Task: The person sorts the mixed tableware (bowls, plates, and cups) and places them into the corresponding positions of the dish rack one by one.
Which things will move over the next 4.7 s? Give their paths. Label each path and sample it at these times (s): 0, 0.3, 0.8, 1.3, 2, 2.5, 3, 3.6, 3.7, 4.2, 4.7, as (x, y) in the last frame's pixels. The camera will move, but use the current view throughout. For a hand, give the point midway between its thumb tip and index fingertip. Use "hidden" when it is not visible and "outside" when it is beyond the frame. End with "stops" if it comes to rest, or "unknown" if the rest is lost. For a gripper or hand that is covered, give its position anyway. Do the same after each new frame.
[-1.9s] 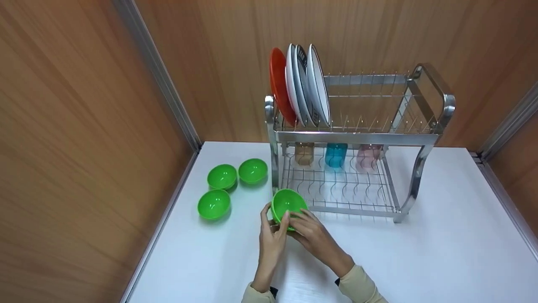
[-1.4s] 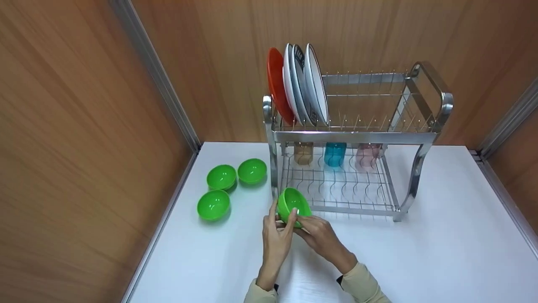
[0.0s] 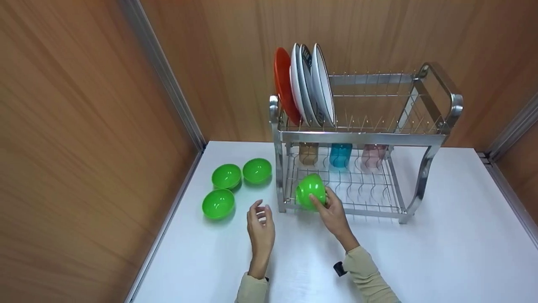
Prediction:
green plastic bowl: (311, 192) (312, 186) (313, 184) (309, 183) (306, 181) stops
green plastic bowl: (218, 204) (218, 204) (218, 204) (218, 204) (218, 203) (218, 203) (218, 203) (226, 206) (230, 207) (254, 210) (278, 212)
left hand: (261, 205) (242, 207) (225, 215) (221, 217) (215, 215) (208, 213) (208, 214) (216, 213) (219, 213) (238, 214) (261, 212)
right hand: (308, 192) (311, 185) (311, 182) (306, 182) (301, 185) (302, 186) (302, 188) (307, 187) (308, 187) (308, 192) (302, 193)

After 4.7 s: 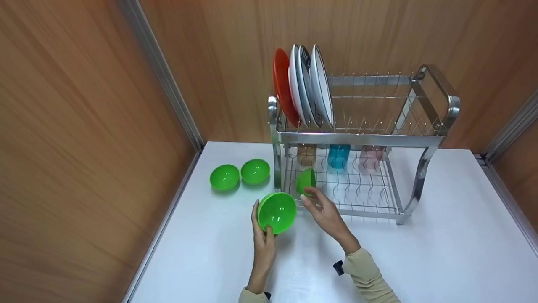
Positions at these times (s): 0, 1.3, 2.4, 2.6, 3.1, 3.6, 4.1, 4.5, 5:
green plastic bowl: (277, 213) (296, 210) (298, 194) (298, 192) (298, 190) (295, 188) stops
left hand: (259, 213) (287, 209) (289, 205) (285, 203) (265, 194) (243, 195) (229, 197) (218, 197) (213, 192)
right hand: (300, 194) (287, 204) (290, 195) (289, 193) (289, 190) stops

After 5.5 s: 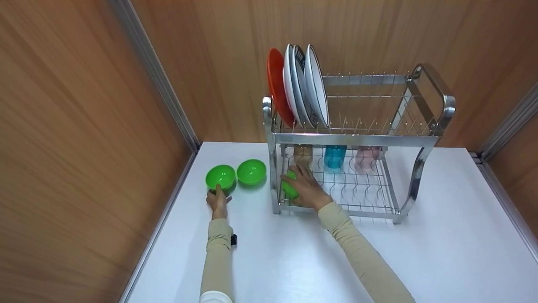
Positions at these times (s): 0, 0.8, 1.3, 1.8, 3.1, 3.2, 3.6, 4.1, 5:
green plastic bowl: (220, 178) (223, 182) (229, 187) (241, 197) (272, 203) (274, 205) (282, 206) (289, 207) (306, 207)
left hand: (211, 187) (214, 189) (218, 196) (228, 201) (256, 203) (259, 203) (268, 204) (274, 207) (292, 208)
right hand: (283, 189) (287, 184) (296, 182) (299, 182) (289, 191) (289, 191) (290, 192) (293, 195) (304, 202)

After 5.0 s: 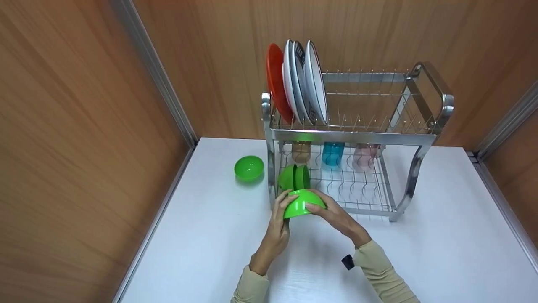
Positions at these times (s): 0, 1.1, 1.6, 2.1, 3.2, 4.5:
green plastic bowl: (303, 204) (312, 199) (318, 194) (322, 192) (322, 188) (320, 186)
left hand: (289, 204) (277, 196) (255, 184) (242, 178) (226, 178) (232, 175)
right hand: (301, 199) (309, 195) (314, 191) stops

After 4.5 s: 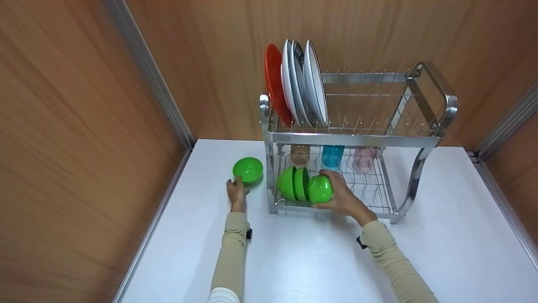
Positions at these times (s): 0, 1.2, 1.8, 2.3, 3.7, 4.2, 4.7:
green plastic bowl: (247, 170) (247, 170) (247, 171) (245, 172) (237, 178) (239, 185) (247, 191)
left hand: (230, 178) (239, 177) (238, 177) (234, 177) (224, 183) (225, 189) (231, 191)

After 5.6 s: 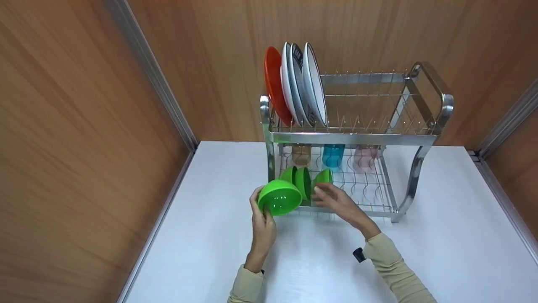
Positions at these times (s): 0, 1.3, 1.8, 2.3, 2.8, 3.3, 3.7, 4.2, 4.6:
green plastic bowl: (280, 198) (306, 200) (310, 196) (315, 193) (316, 191) (318, 187) stops
left hand: (261, 195) (299, 201) (298, 198) (297, 193) (275, 177) (272, 170) (274, 167) (273, 171) (273, 171)

